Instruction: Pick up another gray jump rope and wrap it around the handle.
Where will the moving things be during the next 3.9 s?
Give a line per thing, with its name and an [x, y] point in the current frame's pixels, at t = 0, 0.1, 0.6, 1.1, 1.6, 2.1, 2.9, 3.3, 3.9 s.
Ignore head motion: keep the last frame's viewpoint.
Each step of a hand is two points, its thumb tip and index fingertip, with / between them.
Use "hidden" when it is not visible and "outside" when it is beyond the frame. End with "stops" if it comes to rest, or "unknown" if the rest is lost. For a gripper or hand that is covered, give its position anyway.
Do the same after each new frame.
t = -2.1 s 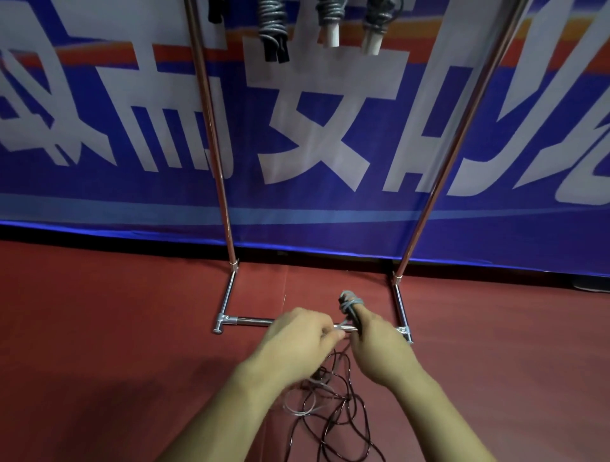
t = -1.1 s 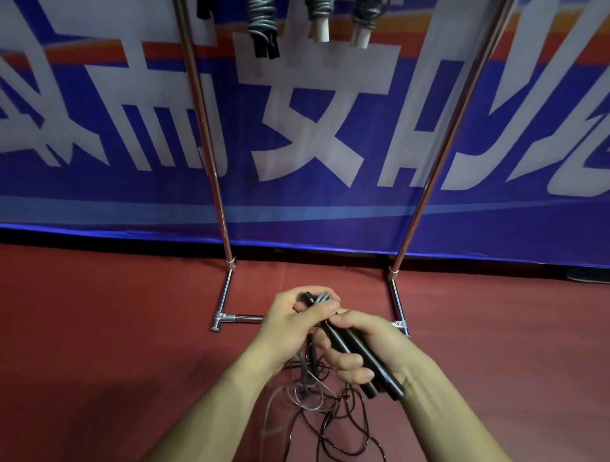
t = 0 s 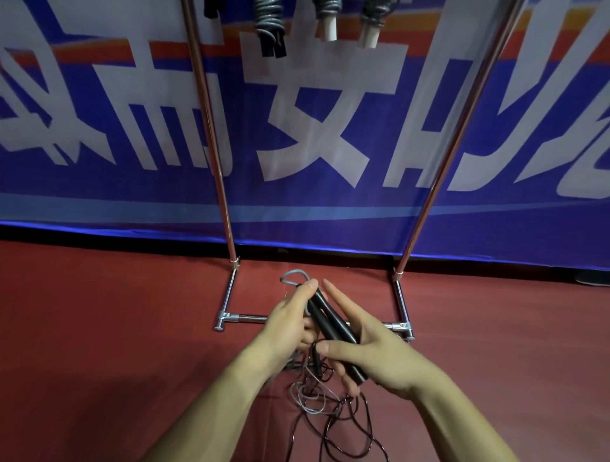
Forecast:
gray jump rope with black handles: [337, 331] [338, 333] [352, 318] [336, 343] [344, 348] [334, 338] [341, 305] [351, 307] [365, 284]
left hand: [315, 281]/[321, 306] [324, 288]/[330, 319] [330, 321]/[319, 339] [330, 325]/[317, 332] [346, 324]/[333, 334] [325, 295]/[312, 315] [324, 305]/[327, 326] [338, 333]/[325, 341] [345, 358]/[334, 380]
right hand: [320, 346]/[327, 275] [322, 348]/[323, 273] [335, 318]/[338, 281] [336, 354]/[302, 316] [330, 365]/[323, 295] [333, 360]/[323, 302] [339, 326]/[326, 272] [343, 318]/[344, 270] [352, 295]/[360, 252]

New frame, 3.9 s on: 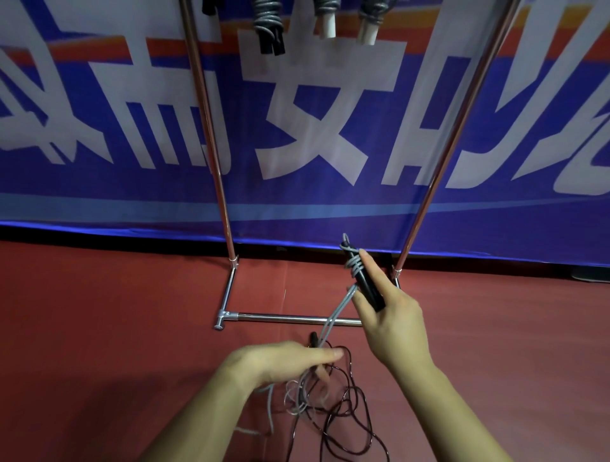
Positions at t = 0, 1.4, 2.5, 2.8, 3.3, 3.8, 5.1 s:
gray jump rope with black handles: [365, 281] [329, 346] [364, 285] [337, 291] [351, 302] [323, 352] [328, 341]
left hand: [346, 355]/[334, 377] [311, 329]/[314, 328] [282, 348]/[288, 316] [328, 305]/[342, 284] [341, 309]/[327, 318] [330, 333]/[319, 332] [326, 332]/[317, 325]
right hand: [352, 292]/[360, 249] [328, 372]/[305, 306] [358, 302]/[356, 255] [333, 310]/[327, 262] [343, 317]/[342, 273] [338, 372]/[312, 313] [331, 338]/[317, 309]

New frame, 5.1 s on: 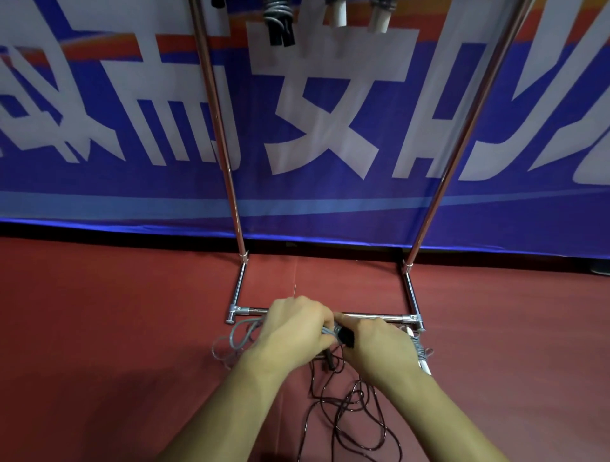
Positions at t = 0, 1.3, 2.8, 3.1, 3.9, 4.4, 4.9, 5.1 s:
gray jump rope with black handles: [341, 334] [352, 292] [346, 317] [347, 305] [373, 273] [371, 269] [363, 277] [362, 275]
left hand: [339, 326]/[330, 319] [339, 314]/[341, 321] [351, 308]/[339, 324] [328, 287]/[302, 314] [342, 306]/[345, 319] [295, 339]/[300, 329] [365, 296]/[370, 308] [358, 278]/[354, 310]
right hand: [344, 332]/[329, 303] [347, 311]/[352, 265] [344, 320]/[341, 290] [339, 313]/[344, 291] [368, 283]/[367, 271] [363, 280]/[363, 268] [357, 285]/[354, 271] [357, 285]/[360, 258]

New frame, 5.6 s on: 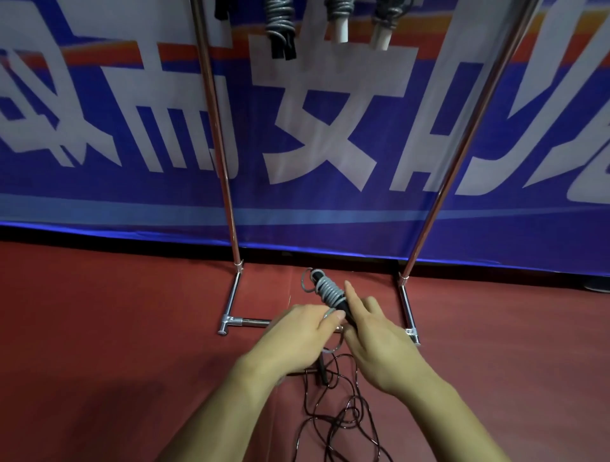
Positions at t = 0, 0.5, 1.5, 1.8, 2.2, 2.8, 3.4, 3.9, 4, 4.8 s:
gray jump rope with black handles: [336, 299] [338, 326] [358, 291] [338, 330] [336, 354] [341, 342] [347, 296] [338, 357] [340, 360] [359, 298]
left hand: [343, 310]/[323, 337] [342, 317]/[332, 331] [358, 321]/[341, 341] [344, 325]/[335, 321] [353, 331]/[337, 343] [333, 321]/[341, 343] [342, 326]/[339, 335] [351, 346]/[341, 336] [356, 345]/[343, 335] [366, 318]/[353, 328]
right hand: [341, 320]/[346, 278] [341, 334]/[333, 311] [361, 305]/[366, 297] [350, 335]/[344, 324] [355, 360]/[344, 353] [346, 315]/[362, 331] [363, 307]/[357, 282] [357, 351]/[352, 344] [357, 351]/[354, 345] [371, 304]/[375, 303]

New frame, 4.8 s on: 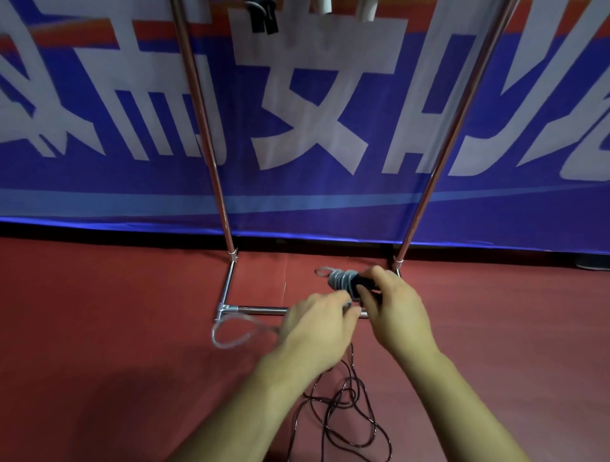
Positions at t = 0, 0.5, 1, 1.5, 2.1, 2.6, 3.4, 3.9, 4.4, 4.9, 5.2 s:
gray jump rope with black handles: [350, 281] [332, 340] [347, 253] [336, 313] [328, 309] [356, 266] [319, 332] [338, 283] [329, 311] [299, 343] [303, 339]
left hand: [356, 301]/[344, 311] [342, 299]/[343, 308] [338, 291]/[342, 308] [344, 310]/[336, 306] [327, 299]/[331, 309] [356, 298]/[355, 315] [332, 295]/[326, 306] [339, 312]/[340, 318] [332, 293]/[325, 305] [317, 286]/[329, 318] [326, 293]/[332, 318]
right hand: [362, 287]/[365, 286] [345, 306]/[355, 318] [368, 258]/[371, 260] [348, 306]/[351, 305] [343, 291]/[349, 293] [378, 263]/[379, 266] [333, 302]/[346, 307] [360, 277]/[365, 281] [332, 301]/[341, 307] [303, 327]/[317, 323] [310, 309]/[308, 318]

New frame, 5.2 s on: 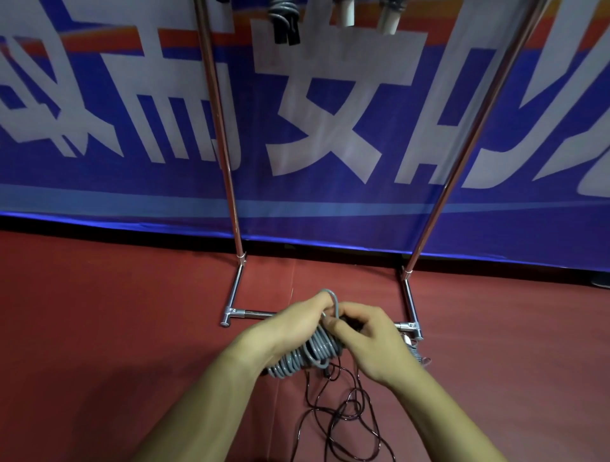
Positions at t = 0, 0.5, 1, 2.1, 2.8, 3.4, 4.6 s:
gray jump rope with black handles: [315, 349] [307, 346] [311, 320] [313, 312] [313, 315] [316, 314] [321, 316]
left hand: [338, 303]/[344, 328] [344, 335]/[334, 344] [343, 307]/[336, 310] [317, 286]/[326, 306] [328, 280]/[334, 305] [324, 288]/[331, 307] [329, 285]/[337, 303]
right hand: [322, 318]/[320, 327] [332, 306]/[327, 308] [369, 278]/[360, 289] [352, 295]/[361, 293] [340, 301]/[346, 297] [343, 299]/[350, 296] [345, 297]/[342, 293]

